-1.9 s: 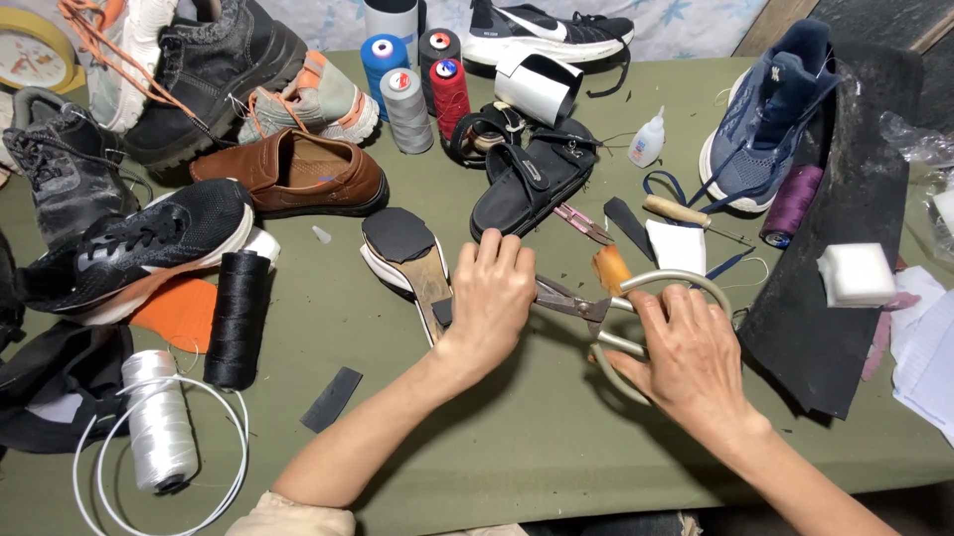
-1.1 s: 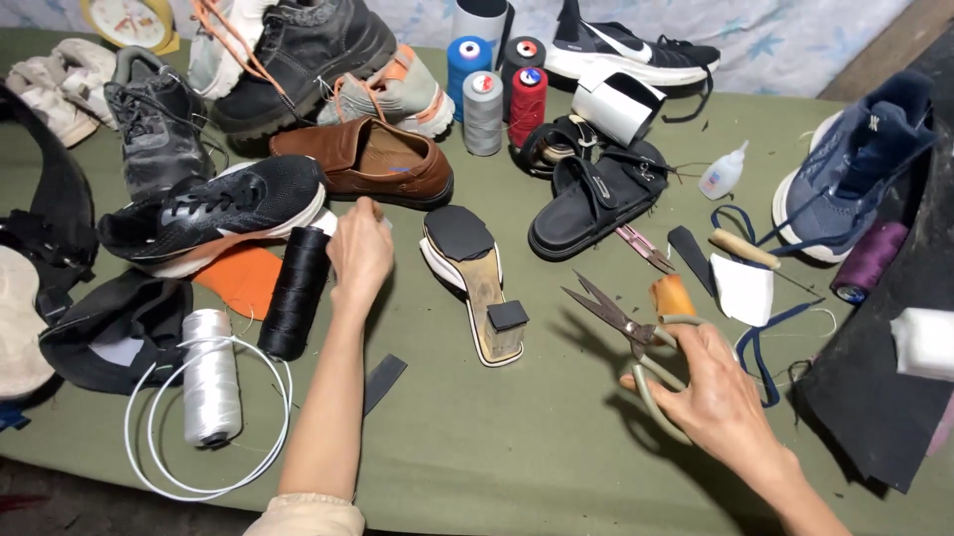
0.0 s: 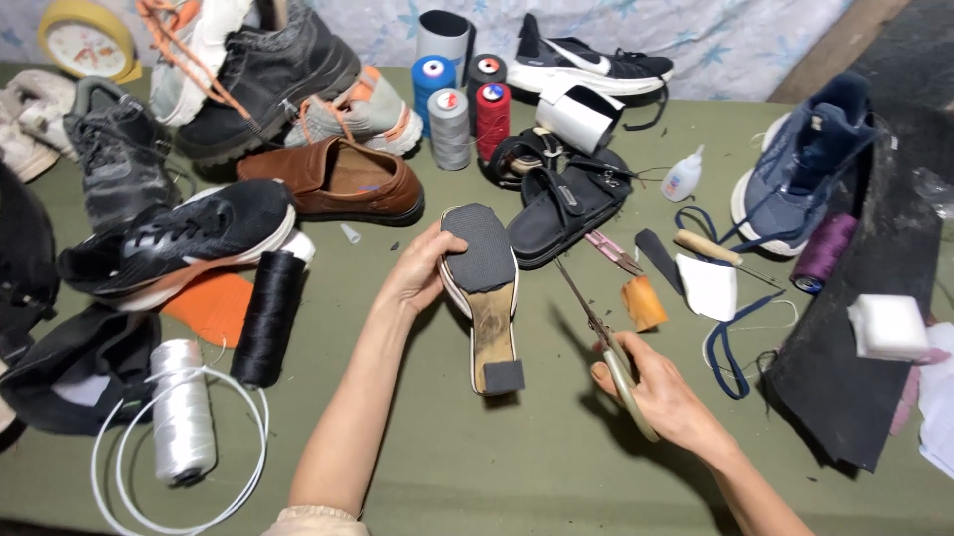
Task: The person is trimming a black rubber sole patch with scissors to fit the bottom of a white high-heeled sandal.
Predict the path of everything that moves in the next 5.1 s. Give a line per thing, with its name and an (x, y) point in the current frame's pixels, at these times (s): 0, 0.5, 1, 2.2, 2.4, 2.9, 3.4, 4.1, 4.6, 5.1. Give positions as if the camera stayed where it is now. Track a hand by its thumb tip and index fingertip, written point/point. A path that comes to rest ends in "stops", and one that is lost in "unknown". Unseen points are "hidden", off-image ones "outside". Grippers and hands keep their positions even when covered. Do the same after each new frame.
white high-heeled sandal with black sole patch: (484, 293) (537, 267) (531, 268) (531, 262) (531, 263) (530, 261) (523, 255) (528, 270) stops
large metal scissors: (607, 344) (608, 297) (595, 293) (585, 280) (585, 281) (584, 283) (602, 293) (597, 266) stops
left hand: (463, 246)/(473, 224) (503, 231)/(500, 195) (498, 242)/(497, 196) (502, 245)/(495, 200) (501, 245)/(495, 200) (502, 244)/(496, 201) (487, 225)/(481, 193) (501, 245)/(493, 207) (505, 252)/(490, 218) (505, 255)/(492, 216)
right hand: (596, 371)/(608, 368) (579, 328)/(612, 305) (572, 326)/(613, 295) (555, 310)/(600, 287) (556, 312)/(602, 293) (561, 311)/(601, 303) (575, 319)/(606, 313) (568, 301)/(609, 282) (575, 307)/(619, 272) (576, 316)/(624, 277)

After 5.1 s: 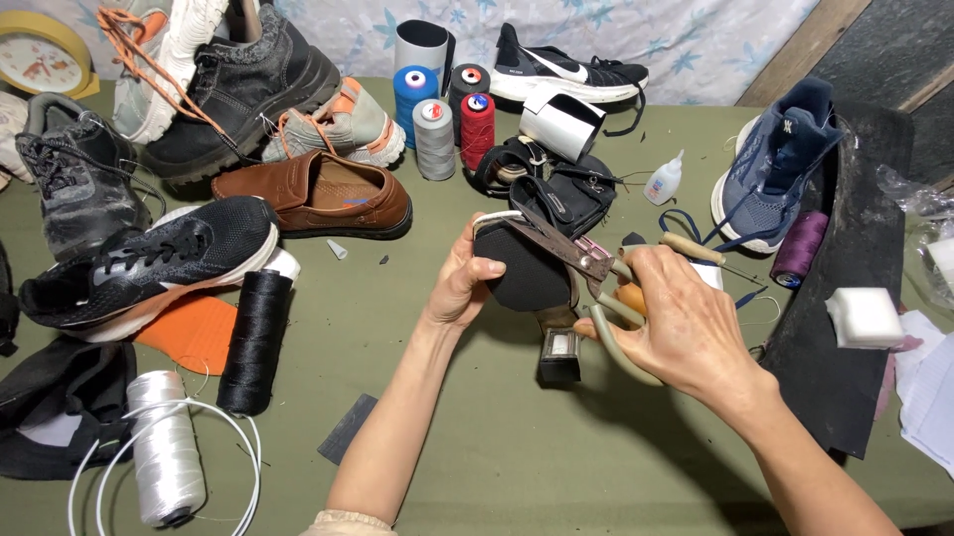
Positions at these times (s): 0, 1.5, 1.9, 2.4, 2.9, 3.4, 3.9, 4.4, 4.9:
white high-heeled sandal with black sole patch: (534, 289) (492, 229) (498, 232) (497, 241) (489, 237) (491, 242) stops
large metal scissors: (599, 268) (552, 346) (543, 320) (532, 317) (518, 319) (520, 318) (516, 322) stops
left hand: (504, 267)/(490, 229) (467, 217)/(458, 199) (477, 227)/(470, 208) (477, 236)/(469, 210) (468, 232)/(457, 208) (474, 238)/(466, 212) stops
right hand: (581, 326)/(625, 285) (554, 367)/(544, 391) (528, 339)/(549, 356) (505, 339)/(539, 339) (492, 345)/(524, 348) (496, 338)/(526, 344) (494, 335)/(518, 351) (497, 351)/(508, 351) (498, 344)/(520, 363)

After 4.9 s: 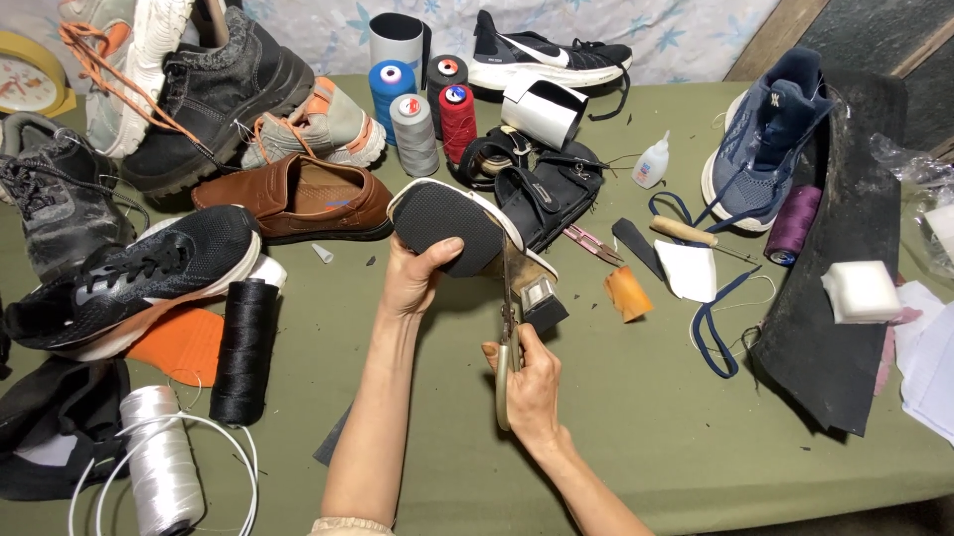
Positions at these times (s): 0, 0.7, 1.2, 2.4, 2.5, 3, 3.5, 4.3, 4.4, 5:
white high-heeled sandal with black sole patch: (475, 246) (478, 250) (479, 250) (470, 256) (467, 257) (476, 277) (512, 272) (507, 276) (504, 277) (509, 295)
large metal scissors: (508, 323) (507, 331) (511, 330) (506, 332) (506, 334) (555, 349) (559, 362) (557, 364) (561, 366) (579, 370)
left hand: (457, 242)/(447, 215) (461, 243)/(451, 215) (465, 239)/(460, 218) (452, 239)/(447, 229) (448, 241)/(445, 233) (460, 246)/(461, 228) (496, 255)/(494, 236) (495, 263)/(492, 233) stops
right hand: (491, 343)/(515, 362) (495, 351)/(503, 367) (503, 348)/(487, 365) (492, 348)/(500, 374) (503, 348)/(484, 372) (595, 333)/(543, 396) (551, 382)/(545, 405) (549, 389)/(559, 417) (558, 387)/(561, 428) (580, 404)/(600, 407)

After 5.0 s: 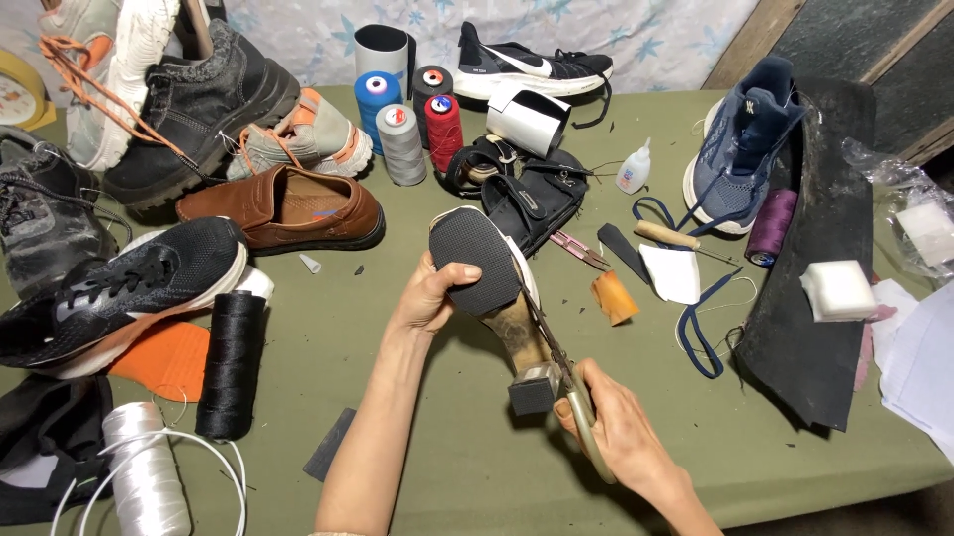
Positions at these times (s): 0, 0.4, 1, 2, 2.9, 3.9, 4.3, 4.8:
white high-heeled sandal with black sole patch: (496, 299) (503, 298) (508, 299) (482, 297) (500, 307) (516, 294) (494, 283) (495, 317)
large metal scissors: (566, 372) (568, 369) (578, 383) (602, 339) stops
left hand: (474, 270)/(478, 242) (484, 270)/(488, 243) (486, 275)/(491, 243) (456, 259)/(458, 231) (434, 221)/(492, 230) (483, 266)/(475, 204) (478, 252)/(484, 237) (473, 236)/(489, 241)
right hand: (568, 406)/(588, 408) (564, 400)/(584, 398) (567, 402)/(589, 418) (603, 344)/(601, 311) (547, 262)/(494, 256) (506, 297)/(528, 251) (452, 339)/(467, 267) (502, 310)/(511, 254)

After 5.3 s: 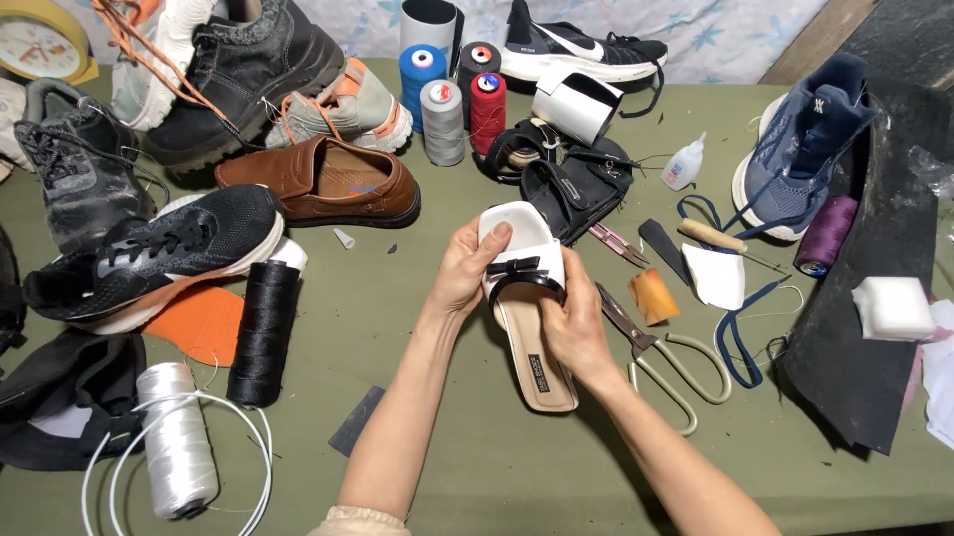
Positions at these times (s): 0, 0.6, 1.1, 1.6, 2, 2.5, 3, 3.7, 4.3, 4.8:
white high-heeled sandal with black sole patch: (528, 305) (520, 308) (500, 312) (494, 314) (501, 311) (510, 306) (522, 297) (551, 289) (536, 288) (521, 287)
left hand: (511, 220)/(518, 219) (505, 222)/(519, 205) (467, 245)/(475, 223) (453, 246)/(463, 226) (493, 250)/(512, 237) (500, 239)/(515, 214) (517, 217)/(509, 211) (542, 263)/(526, 226) (529, 274)/(510, 232) (514, 265)/(504, 259)
right hand: (545, 291)/(541, 247) (527, 307)/(532, 270) (497, 325)/(522, 269) (500, 326)/(513, 276) (512, 313)/(516, 275) (516, 305)/(524, 266) (520, 277)/(515, 266) (554, 263)/(537, 273) (540, 261)/(539, 278) (525, 259)/(530, 268)

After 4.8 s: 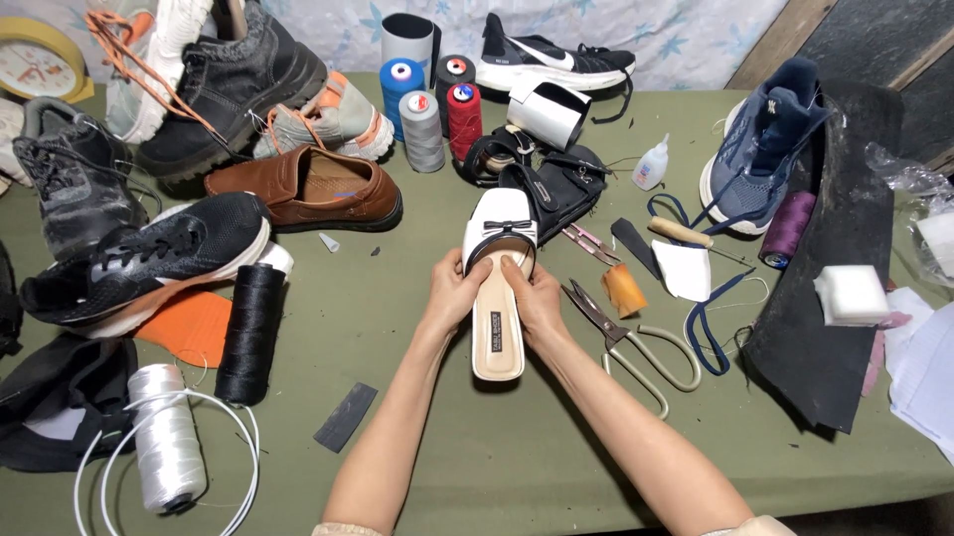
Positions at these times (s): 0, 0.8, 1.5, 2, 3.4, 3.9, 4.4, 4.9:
white high-heeled sandal with black sole patch: (499, 283) (429, 284) (464, 285) (475, 292) (487, 294) stops
left hand: (491, 261)/(483, 257) (426, 258)/(469, 242) (459, 254)/(477, 245) (481, 276)/(481, 276) (504, 279)/(495, 280) (505, 284)/(497, 279) (504, 284)/(494, 280) (501, 272)/(492, 279)
right hand: (502, 256)/(508, 265) (462, 262)/(457, 230) (477, 190)/(469, 172) (489, 208)/(473, 193) (489, 210)/(477, 206) (488, 211)/(479, 201) (491, 222)/(495, 221) (489, 222)/(495, 225)

